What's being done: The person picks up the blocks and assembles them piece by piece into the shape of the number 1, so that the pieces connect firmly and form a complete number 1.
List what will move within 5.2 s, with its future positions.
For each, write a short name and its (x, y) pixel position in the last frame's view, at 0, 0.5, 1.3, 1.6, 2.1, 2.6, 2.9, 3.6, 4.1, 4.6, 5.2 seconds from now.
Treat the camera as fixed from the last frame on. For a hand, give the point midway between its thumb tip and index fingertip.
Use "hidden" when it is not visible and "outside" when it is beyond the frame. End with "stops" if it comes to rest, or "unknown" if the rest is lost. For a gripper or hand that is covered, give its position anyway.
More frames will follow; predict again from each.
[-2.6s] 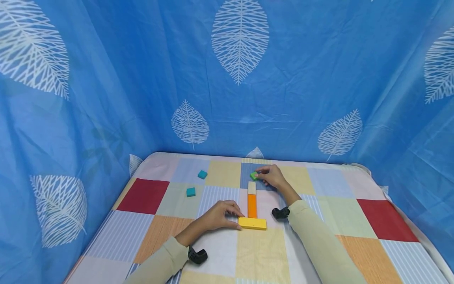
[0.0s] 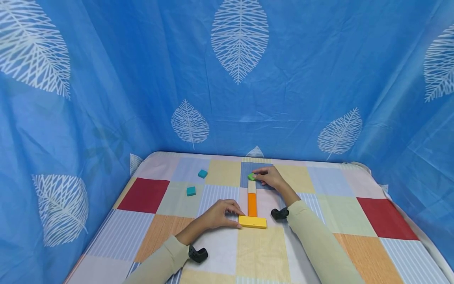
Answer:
left hand: (245, 223) (246, 223) (246, 217) (246, 215) (243, 210) (231, 198) (221, 192) (205, 185) (193, 187) (192, 190) (193, 192)

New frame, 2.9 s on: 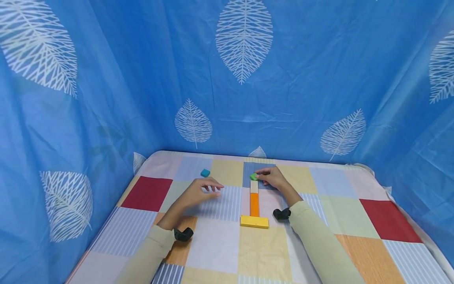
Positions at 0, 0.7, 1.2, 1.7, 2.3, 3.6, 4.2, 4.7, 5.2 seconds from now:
small teal block: (194, 190) (194, 190) (194, 190) (194, 190) (194, 190) (194, 189) (200, 189) (209, 188) (218, 186)
left hand: (223, 191) (207, 185) (196, 186) (194, 189) (195, 191) (196, 191) (202, 191) (211, 190) (220, 187)

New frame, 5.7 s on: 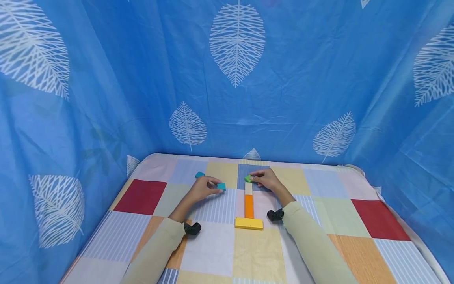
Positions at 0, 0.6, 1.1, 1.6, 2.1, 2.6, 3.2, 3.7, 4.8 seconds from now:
small teal block: (221, 186) (230, 183) (233, 182) (235, 182) (236, 183) (237, 182) (238, 183) (238, 182) (241, 181)
left hand: (224, 188) (232, 185) (235, 183) (238, 184) stops

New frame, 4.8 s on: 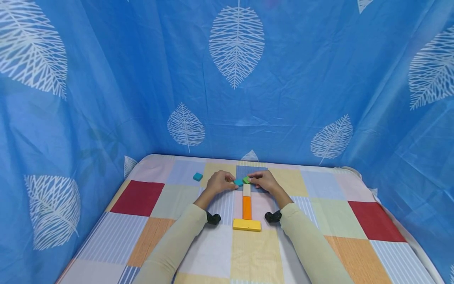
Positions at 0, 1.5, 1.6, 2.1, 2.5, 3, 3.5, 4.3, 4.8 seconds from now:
left hand: (238, 184) (239, 184) (239, 184) (239, 183) (239, 183) (236, 182) (234, 181) (215, 171) (204, 168)

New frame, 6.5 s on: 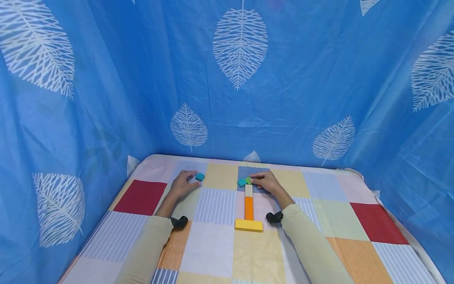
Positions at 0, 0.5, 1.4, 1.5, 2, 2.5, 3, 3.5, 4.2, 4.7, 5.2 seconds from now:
small teal block: (200, 177) (200, 177) (202, 176) (202, 176) (207, 175) (216, 176) (227, 181) (235, 184) stops
left hand: (199, 178) (201, 178) (202, 179) (202, 178) (207, 177) (217, 178) (228, 184) (235, 187) stops

